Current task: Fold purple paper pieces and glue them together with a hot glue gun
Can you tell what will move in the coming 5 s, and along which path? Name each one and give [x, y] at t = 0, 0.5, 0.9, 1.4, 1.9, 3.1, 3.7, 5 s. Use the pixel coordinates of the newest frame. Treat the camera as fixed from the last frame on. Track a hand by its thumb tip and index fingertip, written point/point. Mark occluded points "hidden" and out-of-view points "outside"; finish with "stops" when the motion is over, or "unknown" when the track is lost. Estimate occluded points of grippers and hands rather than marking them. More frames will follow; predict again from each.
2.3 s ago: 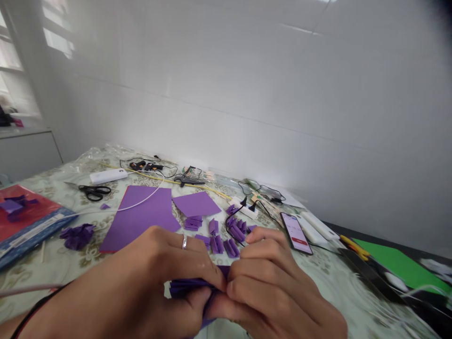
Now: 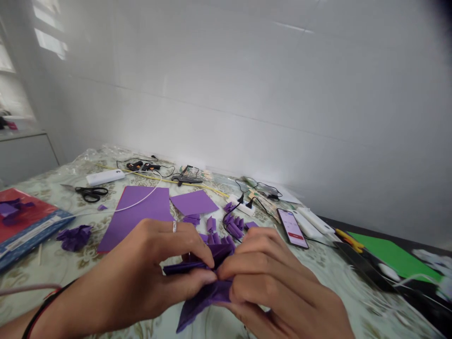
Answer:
large folded purple paper piece: [208, 287] [209, 271] [206, 272] [199, 274] [197, 311] [210, 250] [220, 259] [218, 257]
small layered purple paper piece: [185, 267] [195, 248] [197, 239] [195, 237] [189, 277] [236, 226] [246, 230] [249, 245]
left hand: [213, 276]/[214, 275] [205, 257]/[220, 241] [196, 242]/[212, 234] [192, 239]/[207, 235] [197, 288]/[203, 271] [208, 218]/[211, 227] [214, 225]/[217, 239] [216, 224]/[212, 234]
right hand: [226, 278]/[233, 308] [235, 269]/[239, 301] [233, 267]/[231, 290] [208, 324]/[222, 307] [196, 279]/[194, 285] [221, 228]/[219, 210] [220, 224]/[220, 228] [223, 232]/[220, 227]

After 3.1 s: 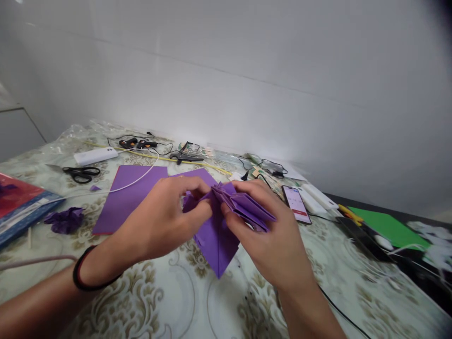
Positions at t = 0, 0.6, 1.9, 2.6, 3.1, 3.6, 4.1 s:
large folded purple paper piece: [214, 235] [226, 247] [224, 246] [224, 246] [224, 246] [223, 246] [225, 252]
small layered purple paper piece: [246, 207] [260, 213] [266, 232] [263, 219] [271, 216] [259, 220] [267, 223]
left hand: [211, 199]/[215, 208] [219, 208]/[223, 223] [222, 206]/[216, 218] [223, 204]/[214, 215] [224, 204]/[216, 216] [225, 210]/[217, 223] [230, 213]/[219, 228]
right hand: [227, 210]/[224, 189] [226, 206]/[226, 211] [230, 216]/[228, 210] [227, 204]/[228, 206] [232, 201]/[233, 204] [229, 213]/[224, 202] [231, 213]/[227, 208]

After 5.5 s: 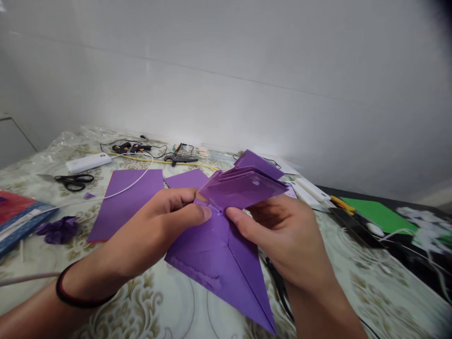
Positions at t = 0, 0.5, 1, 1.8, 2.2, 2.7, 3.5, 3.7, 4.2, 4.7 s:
large folded purple paper piece: [220, 254] [221, 256] [219, 258] [216, 254] [202, 232] [203, 255] [218, 234] [215, 230] [165, 269] [164, 280]
small layered purple paper piece: [244, 184] [233, 179] [231, 182] [232, 178] [259, 255] [254, 264] [338, 263] [345, 247] [232, 229] [195, 249]
left hand: [225, 211]/[219, 221] [232, 213]/[233, 222] [233, 230]/[236, 228] [230, 215]/[229, 226] [227, 214]/[232, 225] [220, 214]/[205, 246] [209, 197]/[195, 228] [206, 200]/[197, 228] [160, 245]/[168, 235] [183, 278]/[188, 269]
right hand: [224, 210]/[222, 201] [224, 204]/[229, 188] [223, 206]/[230, 189] [222, 200]/[241, 175] [240, 214]/[244, 217] [245, 220]/[241, 225] [275, 218]/[268, 217] [263, 205]/[275, 202] [230, 250]/[230, 248] [194, 278]/[195, 277]

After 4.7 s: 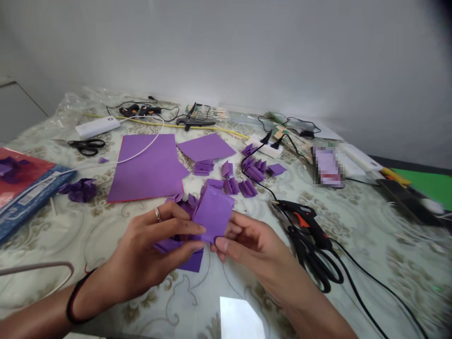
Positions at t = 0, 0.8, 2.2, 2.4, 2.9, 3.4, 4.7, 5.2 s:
large folded purple paper piece: [182, 235] [182, 235] [182, 235] [182, 235] [176, 235] [172, 225] stops
small layered purple paper piece: [213, 213] [200, 262] [115, 250] [115, 252] hidden hidden hidden hidden
left hand: [200, 240]/[206, 232] [210, 261]/[206, 256] [137, 225]/[137, 230] [136, 219]/[142, 208] [164, 235]/[170, 241] [168, 234]/[177, 225] [165, 239]/[171, 238] [164, 238]/[174, 233]
right hand: [213, 241]/[213, 239] [219, 240]/[217, 252] [261, 216]/[270, 232] [251, 225]/[250, 225] [184, 245]/[176, 244] [189, 238]/[181, 239] [182, 231]/[177, 234] [183, 230]/[175, 234]

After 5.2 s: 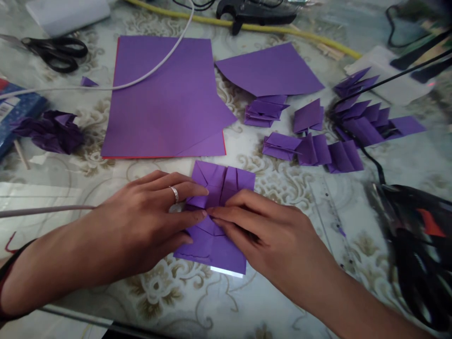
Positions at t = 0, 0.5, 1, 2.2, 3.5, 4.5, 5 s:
left hand: [190, 225]/[207, 220] [188, 220]/[201, 220] [190, 225]/[204, 220] [216, 209]/[213, 220] [205, 206]/[214, 216] [207, 203]/[205, 213] [206, 202]/[203, 209]
right hand: [221, 214]/[205, 217] [225, 212]/[214, 214] [221, 222]/[212, 219] [244, 234]/[219, 220] [240, 227]/[219, 216] [230, 227]/[214, 215] [231, 225]/[210, 215]

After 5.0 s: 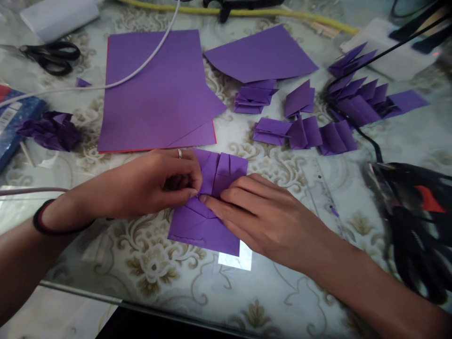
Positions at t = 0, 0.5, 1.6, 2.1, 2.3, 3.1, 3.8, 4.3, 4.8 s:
large folded purple paper piece: [210, 202] [210, 201] [208, 200] [209, 200] [209, 201] [208, 199] [207, 199] [197, 198] [194, 197]
left hand: [196, 188]/[194, 195] [193, 188]/[191, 197] [178, 189]/[176, 197] [169, 191]/[172, 197] unknown
right hand: [220, 209]/[202, 201] [219, 208]/[201, 202] [216, 210]/[198, 199] [217, 211]/[191, 196] [217, 212]/[190, 196] [216, 215]/[187, 197] [208, 215]/[184, 195] [191, 201]/[191, 202] [186, 189]/[178, 193]

